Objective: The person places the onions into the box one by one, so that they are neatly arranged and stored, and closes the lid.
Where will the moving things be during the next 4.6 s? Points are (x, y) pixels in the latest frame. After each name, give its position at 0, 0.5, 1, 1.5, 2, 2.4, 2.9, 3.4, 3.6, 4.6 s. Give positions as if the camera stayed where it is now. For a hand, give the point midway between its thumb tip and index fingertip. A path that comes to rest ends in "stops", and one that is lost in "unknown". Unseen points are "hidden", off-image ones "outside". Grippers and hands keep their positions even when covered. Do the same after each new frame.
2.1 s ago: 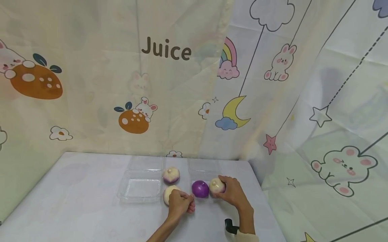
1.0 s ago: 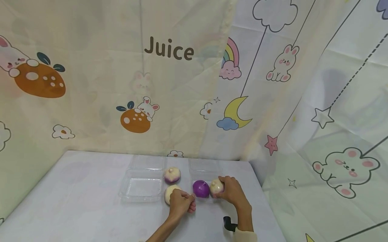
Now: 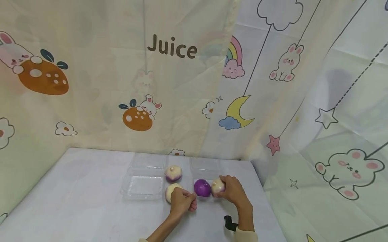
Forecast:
right hand: (219, 188) (219, 188) (221, 183) (226, 174) (232, 172) (229, 171) (227, 170) (226, 169) (226, 169) (229, 165)

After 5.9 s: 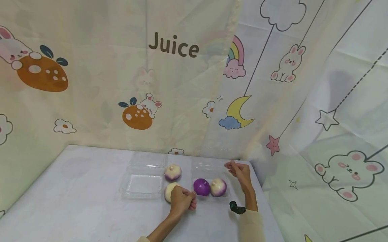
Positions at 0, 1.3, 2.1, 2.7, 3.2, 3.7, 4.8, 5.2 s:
right hand: (231, 163) (232, 167) (232, 171) (231, 173) (231, 174) (230, 175) stops

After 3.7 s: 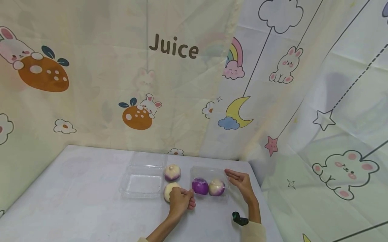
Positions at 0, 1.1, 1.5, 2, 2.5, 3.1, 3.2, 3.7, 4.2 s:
right hand: (229, 175) (228, 176) (228, 177) (228, 177) (231, 177) (233, 185) (232, 186) (230, 193) (229, 195)

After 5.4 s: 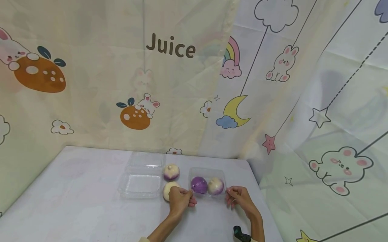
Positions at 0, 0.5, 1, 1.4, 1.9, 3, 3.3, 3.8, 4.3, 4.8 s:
left hand: (194, 194) (194, 193) (194, 193) (195, 194) (187, 192) (123, 174) (119, 177) (119, 182) (118, 185) (119, 186)
right hand: (228, 193) (228, 192) (228, 191) (228, 191) (230, 190) (235, 184) (237, 179) (234, 174) (230, 172) (227, 171)

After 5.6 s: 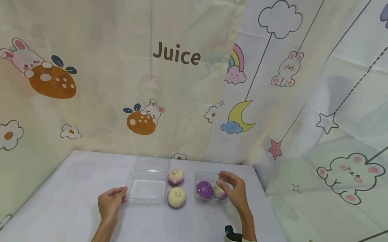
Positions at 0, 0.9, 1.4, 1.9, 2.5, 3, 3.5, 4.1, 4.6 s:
right hand: (220, 179) (212, 181) (207, 184) (202, 185) (196, 188) (189, 190) (186, 190) (181, 194) (179, 197)

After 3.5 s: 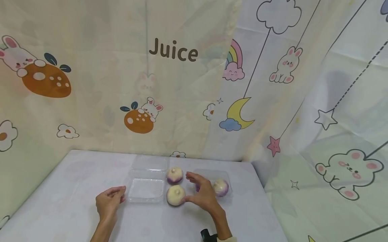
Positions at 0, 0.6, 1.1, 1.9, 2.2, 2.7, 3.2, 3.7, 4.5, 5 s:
right hand: (185, 188) (180, 192) (178, 195) (176, 196) (175, 198) (175, 198) (174, 198) (175, 197) (175, 194) (172, 193)

